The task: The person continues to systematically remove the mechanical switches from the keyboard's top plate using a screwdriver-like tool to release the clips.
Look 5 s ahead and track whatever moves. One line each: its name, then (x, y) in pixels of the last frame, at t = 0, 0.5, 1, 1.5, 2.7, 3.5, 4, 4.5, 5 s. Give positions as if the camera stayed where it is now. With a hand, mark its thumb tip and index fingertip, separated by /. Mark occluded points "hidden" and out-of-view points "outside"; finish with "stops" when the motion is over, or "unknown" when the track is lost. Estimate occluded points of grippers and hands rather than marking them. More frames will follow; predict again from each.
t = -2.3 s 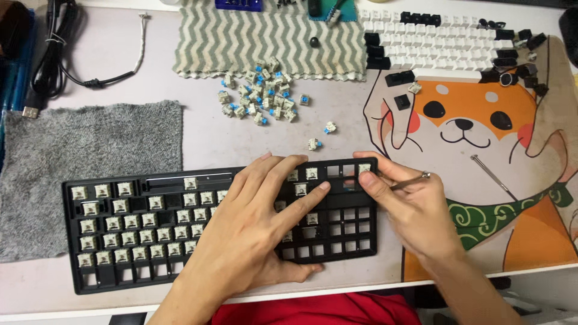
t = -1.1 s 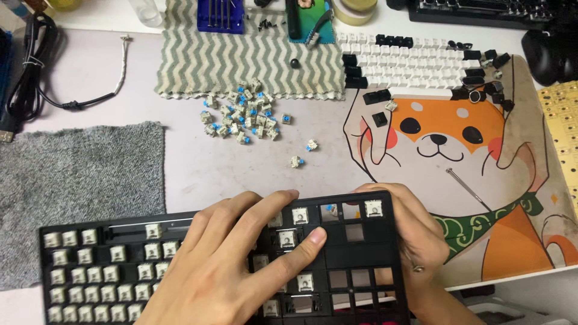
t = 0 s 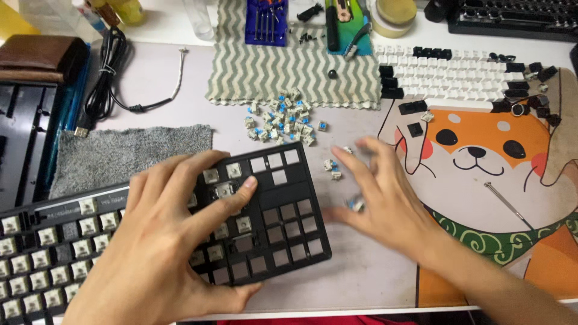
black keyboard switch plate: (154, 237) (184, 255) (193, 246) (206, 245) (287, 234) (313, 227) (309, 226) stops
small black keycap: (415, 130) (415, 130) (415, 130) (415, 130) (415, 130) (415, 130) (416, 130) (388, 111) (387, 110)
white and blue key switch: (357, 205) (330, 149) (332, 152) hidden hidden hidden hidden hidden hidden
white and blue key switch: (331, 166) (321, 144) (325, 146) hidden hidden hidden hidden hidden hidden
left hand: (263, 290)/(255, 188) (288, 313)/(290, 213) (307, 317)/(305, 214) (311, 320)/(318, 222) (378, 300)/(397, 209) (404, 294)/(407, 193) (358, 287)/(354, 225) (357, 281)/(352, 239) (357, 189)/(341, 189)
right hand: (327, 219)/(337, 154) (315, 147)/(336, 146) (321, 156)/(341, 158) (316, 118)/(323, 115) (552, 133)/(515, 134) (424, 124)/(432, 118) (429, 141)/(406, 131) (392, 122)/(389, 105) (415, 119)/(413, 103)

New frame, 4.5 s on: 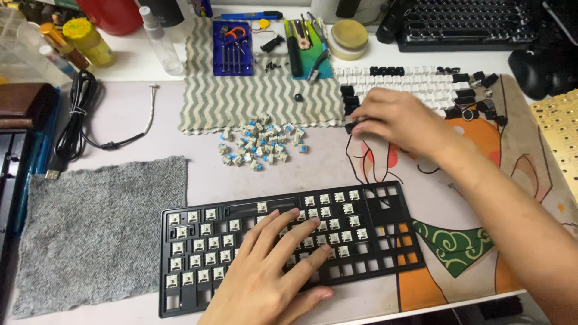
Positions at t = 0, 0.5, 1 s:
left hand: (335, 295)/(327, 254) (327, 205)/(313, 206) (347, 124)/(344, 126)
right hand: (356, 138)/(352, 122) (378, 133)/(374, 119) (371, 129)/(371, 118)

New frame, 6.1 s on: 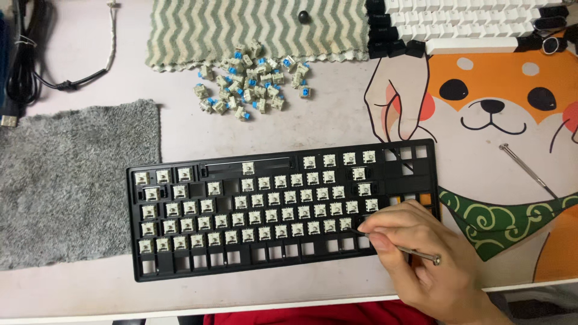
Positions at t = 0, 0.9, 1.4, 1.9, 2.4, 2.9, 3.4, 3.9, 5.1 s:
black keyboard switch plate: (284, 209) (278, 213) (281, 203) (268, 191) (268, 191) (268, 192) (271, 192) (271, 193) (276, 190)
small silver screwdriver: (402, 247) (380, 251) (387, 265) (381, 218) (376, 221) (374, 225) (370, 248) (391, 227) (346, 259)
left hand: (186, 303)/(176, 324) (319, 278)/(300, 181) (315, 268)/(292, 187) (312, 256)/(281, 177) (311, 256)/(282, 177) (312, 255)/(282, 177) (311, 249)/(290, 175) (316, 255)/(287, 171) (304, 249)/(284, 178)
right hand: (380, 241)/(391, 245) (358, 244)/(364, 251) (370, 260)/(362, 249) (368, 215)/(365, 217) (359, 218)/(357, 219) (353, 222)/(354, 219) (333, 234)/(334, 231) (374, 219)/(372, 224) (321, 247)/(321, 242)

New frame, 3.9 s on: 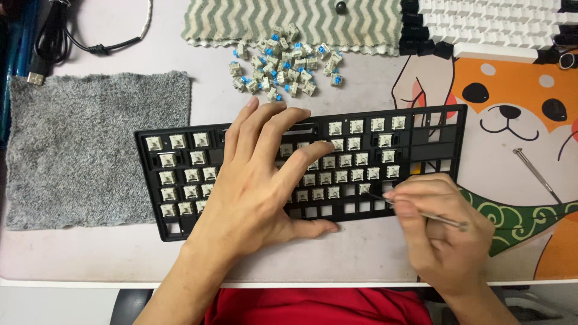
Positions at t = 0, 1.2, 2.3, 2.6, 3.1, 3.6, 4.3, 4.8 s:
black keyboard switch plate: (303, 172) (307, 169) (319, 171) (307, 163) (308, 161) (310, 161) stops
small silver screwdriver: (420, 212) (374, 239) (372, 230) (381, 232) (369, 221) (368, 217) (356, 226) (373, 232)
left hand: (344, 234)/(327, 149) (331, 228)/(324, 155) (292, 211)/(275, 115) (294, 206)/(264, 106) (294, 206)/(265, 106) (299, 205)/(266, 108) (306, 205)/(278, 114) (300, 202)/(274, 103)
right hand: (403, 204)/(401, 209) (348, 227)/(350, 221) (349, 214)/(348, 208) (361, 223)/(357, 216) (351, 210)/(347, 206) (348, 209)/(346, 205) (332, 204)/(333, 200) (352, 219)/(352, 216)

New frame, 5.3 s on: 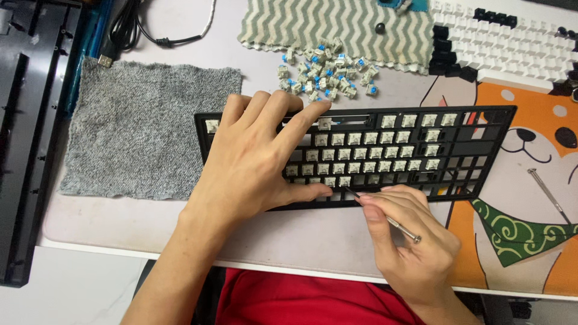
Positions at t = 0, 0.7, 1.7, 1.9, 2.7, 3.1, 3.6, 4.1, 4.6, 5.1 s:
black keyboard switch plate: (352, 157) (356, 158) (350, 164) (347, 162) (354, 145) (352, 148) stops
small silver screwdriver: (387, 217) (389, 224) (368, 220) (364, 221) (369, 207) (360, 200) (358, 203) (348, 212) (341, 209) (330, 219)
left hand: (333, 197)/(324, 103) (333, 196)/(327, 102) (306, 194)/(309, 96) (296, 168)/(299, 107) (214, 109)/(224, 119) (224, 111)/(231, 120) (225, 113)/(230, 120) (223, 113)/(228, 121) (228, 114)/(230, 119) (231, 116)/(232, 120)
right hand: (372, 209)/(366, 206) (376, 216)/(368, 211) (349, 217)/(346, 207) (346, 227)/(343, 209) (353, 204)/(348, 197) (345, 192)/(337, 192) (342, 194)/(334, 193) (329, 200)/(327, 198) (325, 202)/(320, 202) (310, 206)/(302, 195)

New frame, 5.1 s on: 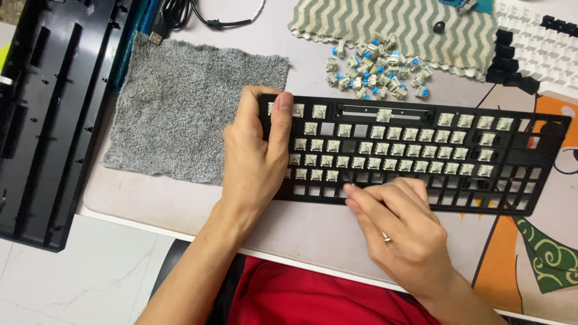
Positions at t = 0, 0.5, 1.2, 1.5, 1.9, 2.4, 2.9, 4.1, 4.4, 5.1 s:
black keyboard switch plate: (408, 153) (406, 155) (414, 163) (412, 167) (406, 165) (411, 166) (398, 166) (487, 173) (474, 170) (467, 170)
small silver screwdriver: (374, 221) (382, 212) (364, 231) (365, 221) (354, 223) (349, 222) (339, 222) (410, 239) (396, 228) (385, 227)
left hand: (285, 104)/(282, 109) (283, 104)/(282, 111) (288, 107)/(285, 111) (289, 108)/(286, 111) (290, 108)/(288, 110) (272, 107)/(284, 118) (226, 112)/(290, 114) (341, 114)/(364, 104) (337, 117)/(366, 103) (340, 119)/(369, 112)
right hand: (353, 205)/(347, 194) (363, 203)/(354, 199) (340, 212)/(337, 205) (349, 212)/(340, 208) (334, 209)/(327, 207) (332, 212)/(324, 208) (318, 205)/(311, 207) (386, 232)/(379, 217) (375, 221)/(366, 213) (364, 207)/(354, 201)

